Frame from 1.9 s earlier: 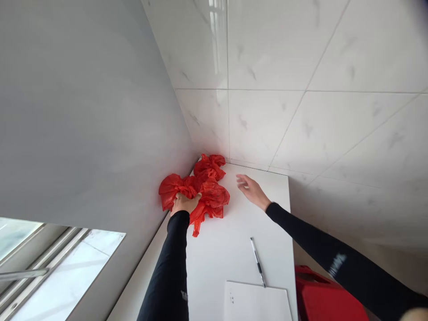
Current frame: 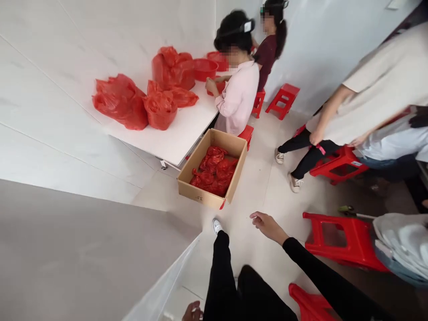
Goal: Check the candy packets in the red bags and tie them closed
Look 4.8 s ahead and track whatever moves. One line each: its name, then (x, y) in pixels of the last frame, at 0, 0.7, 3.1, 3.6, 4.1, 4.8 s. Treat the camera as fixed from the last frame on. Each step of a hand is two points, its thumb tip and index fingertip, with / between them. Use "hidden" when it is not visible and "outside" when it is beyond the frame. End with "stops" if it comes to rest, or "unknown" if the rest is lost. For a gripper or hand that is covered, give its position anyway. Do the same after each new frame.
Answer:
large bunch of red bags: (215, 169) (215, 169) hidden hidden hidden (218, 185)
right hand: (257, 221)/(251, 220) (218, 170)/(219, 167) (200, 177)/(201, 174) (201, 178)/(201, 177) (202, 178)/(201, 178) (212, 165)/(212, 165)

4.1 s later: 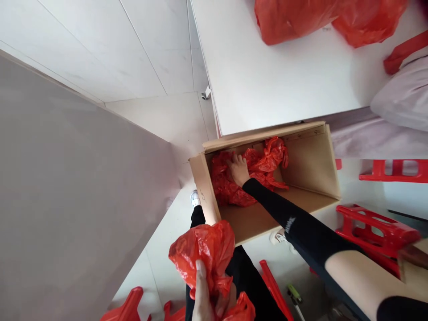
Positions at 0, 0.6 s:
right hand: (229, 169)/(228, 164) (279, 210)/(275, 204)

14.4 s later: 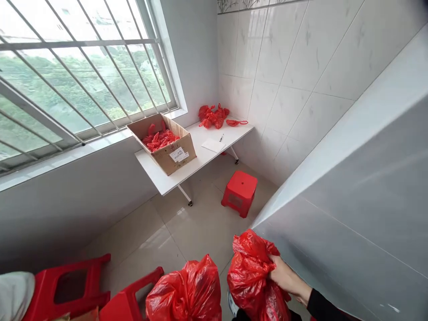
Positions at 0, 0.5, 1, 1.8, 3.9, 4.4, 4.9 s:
bundle of red bags: (254, 272) (224, 177) (228, 137) (215, 110) (221, 113) stops
right hand: (260, 274)/(256, 266) (223, 176)/(222, 176) (226, 134)/(227, 135) (214, 106)/(215, 107) (222, 139)/(223, 136) stops

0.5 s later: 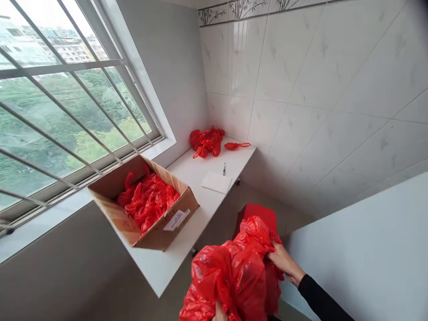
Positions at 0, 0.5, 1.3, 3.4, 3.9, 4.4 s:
bundle of red bags: (259, 245) (244, 173) (211, 131) (219, 133) stops
right hand: (264, 255)/(259, 250) (244, 174)/(244, 173) (211, 127)/(212, 127) (227, 166)/(227, 162) (227, 166)/(223, 165) (227, 163)/(226, 162)

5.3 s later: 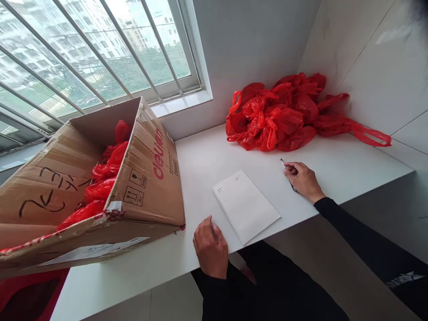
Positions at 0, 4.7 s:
black and clear pen: (289, 175) (245, 182)
open cardboard box with red logo, holding red bags: (104, 187) (82, 216)
left hand: (214, 227)/(211, 217) (26, 285)/(41, 274)
right hand: (285, 170)/(284, 166) (116, 202)/(139, 183)

